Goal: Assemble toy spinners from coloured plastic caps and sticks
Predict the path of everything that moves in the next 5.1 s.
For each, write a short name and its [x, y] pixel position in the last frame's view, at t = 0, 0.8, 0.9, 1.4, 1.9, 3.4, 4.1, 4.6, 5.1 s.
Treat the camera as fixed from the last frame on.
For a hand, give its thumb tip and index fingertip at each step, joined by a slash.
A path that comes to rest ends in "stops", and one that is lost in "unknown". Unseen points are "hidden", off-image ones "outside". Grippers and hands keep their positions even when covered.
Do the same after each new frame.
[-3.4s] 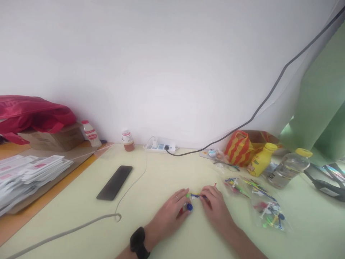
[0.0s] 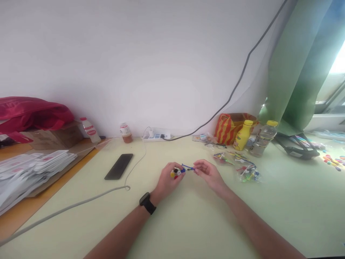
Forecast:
blue plastic cap: [183, 171] [185, 173] [185, 172] [187, 173] hidden [190, 172] [195, 183] hidden hidden
red plastic cap: [176, 177] [176, 177] [176, 177] [176, 177] [176, 177] [176, 177] [176, 177] [176, 177] [172, 168]
blue plastic stick: [189, 167] [188, 172] [188, 171] [185, 173] hidden [191, 172] [196, 184] [213, 176] [227, 177]
left hand: [183, 173]/[183, 170] [189, 176]/[189, 171] [189, 177]/[189, 170] [188, 177]/[190, 172] [191, 182]/[198, 183] [190, 176]/[189, 172] [183, 173]/[187, 169] [177, 180]/[184, 168] [172, 168]/[175, 161]
right hand: [194, 170]/[193, 165] [193, 173]/[191, 177] [193, 174]/[191, 177] [193, 172]/[191, 174] [193, 170]/[192, 170] [194, 168]/[196, 179] [196, 183]/[201, 186] [216, 180]/[213, 176] [204, 173]/[198, 169]

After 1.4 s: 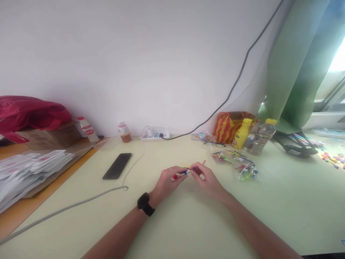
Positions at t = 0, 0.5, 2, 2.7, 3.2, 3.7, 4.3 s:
blue plastic cap: [185, 172] hidden [189, 171] [194, 182] hidden hidden [224, 175]
red plastic cap: [175, 177] [175, 177] [175, 177] [175, 177] [175, 177] [170, 168] [174, 162]
blue plastic stick: [184, 173] hidden [190, 171] [195, 183] [211, 175] [226, 176] [226, 176]
red plastic stick: [203, 163] [203, 163] [203, 163] [203, 163] [203, 163] [200, 170] [197, 176]
left hand: [186, 176]/[189, 171] [189, 182]/[196, 182] [189, 176]/[188, 171] [181, 173]/[186, 169] [176, 180]/[183, 167] [171, 167]/[174, 161] [174, 167]/[175, 162]
right hand: [192, 171]/[190, 174] [191, 169]/[190, 170] [192, 167]/[194, 178] [194, 183]/[200, 185] [215, 179]/[212, 175] [203, 172]/[197, 169] [199, 173]/[195, 174]

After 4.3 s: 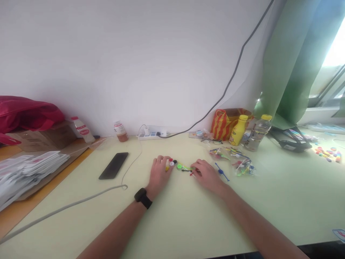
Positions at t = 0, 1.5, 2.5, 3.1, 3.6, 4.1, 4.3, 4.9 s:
green plastic cap: [180, 166] [179, 170] [181, 172] [182, 176] [183, 179] [182, 177] [181, 174] [181, 172]
yellow plastic cap: [167, 169] hidden hidden hidden [174, 164] stops
white plastic cap: [171, 164] hidden hidden [181, 164] stops
green plastic stick: [187, 169] hidden hidden [196, 160] [194, 164] [192, 166] [194, 164] [180, 169]
black plastic stick: [188, 171] [190, 171] [190, 171] [190, 171] [189, 171] [197, 168] hidden hidden
left hand: [171, 165]/[172, 160] [180, 173]/[181, 170] [181, 175]/[182, 171] [182, 180]/[182, 176] [184, 183]/[184, 179] [183, 180]/[183, 176] [183, 177]/[182, 173] [186, 176]/[184, 169]
right hand: [196, 170]/[192, 171] [196, 166]/[195, 169] [195, 163]/[194, 166] [195, 157]/[195, 160] [194, 166]/[196, 169] [194, 169]/[197, 173] [195, 166]/[196, 169] [187, 169]/[182, 168]

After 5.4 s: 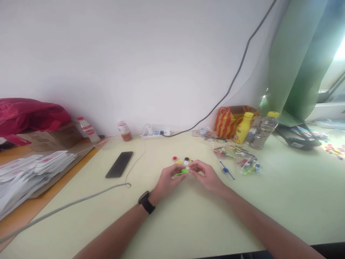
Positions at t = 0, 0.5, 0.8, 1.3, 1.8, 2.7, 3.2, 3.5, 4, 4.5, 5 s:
green plastic cap: [184, 171] [184, 172] [184, 173] [188, 174] [187, 170] [179, 163] [176, 165] [177, 166] [177, 167] [179, 165] [188, 172]
green plastic stick: [183, 172] [183, 173] [182, 174] [186, 178] [187, 174] [179, 164] [179, 167] [179, 165] [176, 168] [181, 169] [188, 173]
left hand: [187, 175]/[187, 169] [186, 176]/[188, 171] [185, 176]/[185, 175] [186, 175]/[187, 176] [185, 174]/[185, 169] [177, 164]/[180, 160] [174, 165]/[178, 160] [176, 167]/[178, 162] [175, 168]/[176, 163] [176, 169]/[176, 164] [187, 180]/[186, 174]
right hand: [191, 170]/[188, 169] [190, 172]/[187, 172] [190, 171]/[187, 171] [192, 166]/[190, 164] [194, 167]/[194, 152] [193, 166]/[196, 174] [194, 165]/[197, 174] [194, 164]/[198, 173] [194, 164]/[198, 174] [193, 165]/[197, 174] [187, 176]/[190, 177]

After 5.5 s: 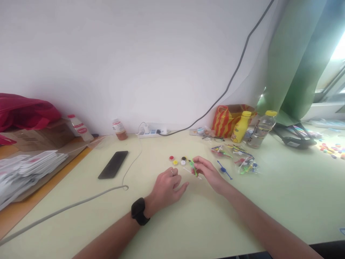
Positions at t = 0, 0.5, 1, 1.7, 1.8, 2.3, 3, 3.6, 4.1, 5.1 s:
green plastic cap: [192, 165] [188, 172] [185, 178] [183, 182] [184, 180] [184, 181] [183, 173] [196, 177] [192, 174] [184, 167]
green plastic stick: [194, 168] [188, 172] [185, 177] [183, 181] [185, 178] [184, 179] [185, 172] [194, 175] [191, 172] [186, 165]
left hand: [185, 183]/[174, 190] [187, 191]/[180, 198] [189, 196]/[181, 203] [187, 195]/[184, 199] [188, 196]/[181, 203] [187, 195]/[181, 203] [189, 196]/[181, 203] [190, 196]/[180, 205] [191, 195]/[188, 197] [192, 196]/[192, 194]
right hand: [193, 163]/[194, 166] [191, 165]/[188, 172] [187, 172]/[182, 179] [185, 176]/[181, 184] [186, 174]/[182, 182] [186, 175]/[181, 183] [187, 171]/[182, 173] [188, 165]/[190, 176] [188, 170]/[188, 169] [179, 174]/[178, 175]

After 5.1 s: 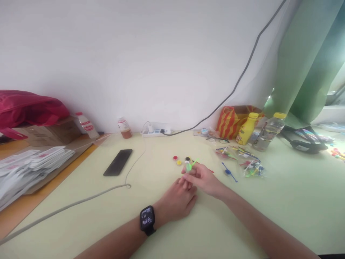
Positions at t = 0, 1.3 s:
green plastic cap: [189, 168] [181, 175]
green plastic stick: [191, 165] [181, 171]
right hand: [184, 174]/[183, 175] [184, 184]/[177, 181]

